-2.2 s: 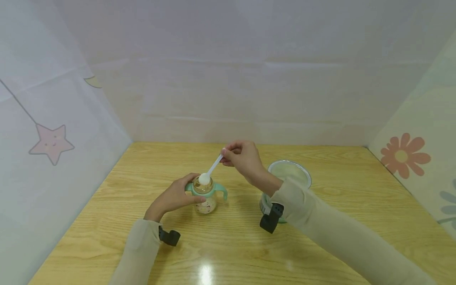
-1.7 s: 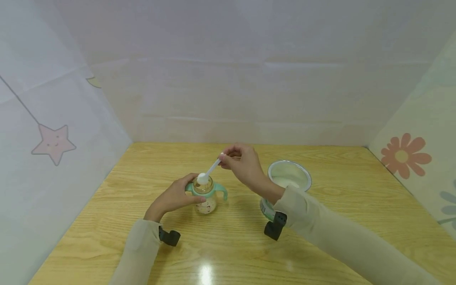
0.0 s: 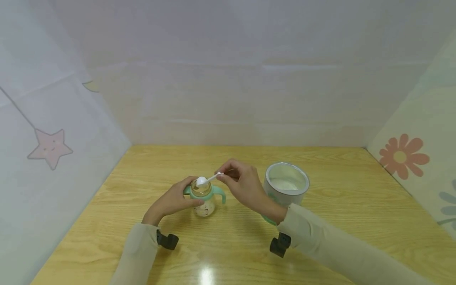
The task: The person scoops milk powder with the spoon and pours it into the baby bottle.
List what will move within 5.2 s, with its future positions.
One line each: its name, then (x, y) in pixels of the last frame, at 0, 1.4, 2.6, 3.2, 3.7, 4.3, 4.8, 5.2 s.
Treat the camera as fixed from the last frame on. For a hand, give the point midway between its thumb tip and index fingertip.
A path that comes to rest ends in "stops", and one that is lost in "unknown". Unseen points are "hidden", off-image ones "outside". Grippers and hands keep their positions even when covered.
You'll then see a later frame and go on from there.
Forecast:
white plastic measuring spoon: (209, 179) (210, 184) (209, 190) (210, 190) (210, 189) (218, 184) (238, 177) (255, 171)
left hand: (208, 191) (209, 193) (209, 193) (208, 192) (208, 191) (212, 184) (217, 180) (224, 177)
right hand: (221, 176) (221, 189) (223, 202) (224, 205) (225, 203) (233, 196) (253, 187) (270, 181)

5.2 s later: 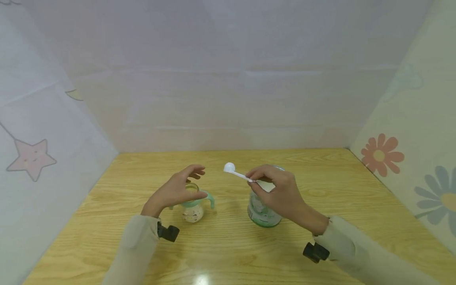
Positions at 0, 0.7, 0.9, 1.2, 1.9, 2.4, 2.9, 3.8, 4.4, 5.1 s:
white plastic measuring spoon: (239, 174) (262, 171) (269, 171) (276, 173) (276, 179) (273, 183) (272, 184) (266, 184) (266, 186) (270, 183)
left hand: (210, 181) (230, 182) (234, 181) (241, 181) (255, 182) (264, 188) stops
right hand: (253, 183) (279, 178) (285, 179) (292, 178) (288, 181) (284, 183) (281, 182) (275, 183) (271, 186) (278, 177)

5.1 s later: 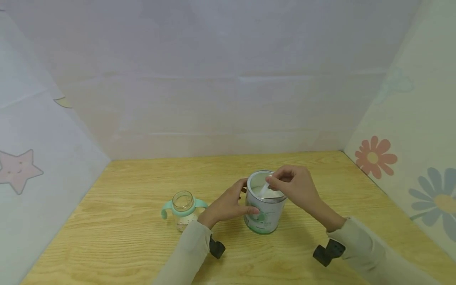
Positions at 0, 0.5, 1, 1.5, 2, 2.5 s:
white plastic measuring spoon: (264, 188) (267, 187) (266, 188) (267, 185) (273, 178) (274, 176)
right hand: (273, 182) (279, 177) (277, 179) (283, 169) (292, 162) (295, 160)

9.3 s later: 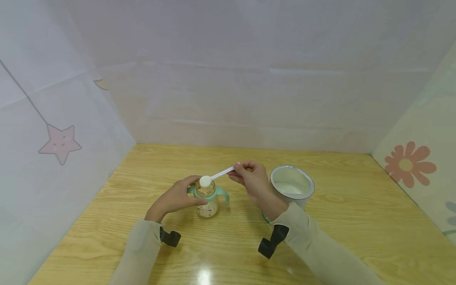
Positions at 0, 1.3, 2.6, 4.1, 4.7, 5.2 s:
white plastic measuring spoon: (216, 176) (216, 180) (215, 186) (222, 176) (241, 174) (267, 178)
left hand: (211, 190) (212, 190) (212, 191) (213, 185) (219, 180) (233, 178)
right hand: (240, 166) (235, 174) (229, 191) (247, 170) (265, 161) (280, 155)

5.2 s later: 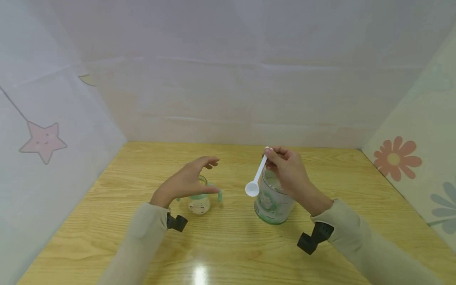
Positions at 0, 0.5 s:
white plastic measuring spoon: (258, 174) (275, 172)
left hand: (224, 175) (244, 178)
right hand: (271, 152) (282, 149)

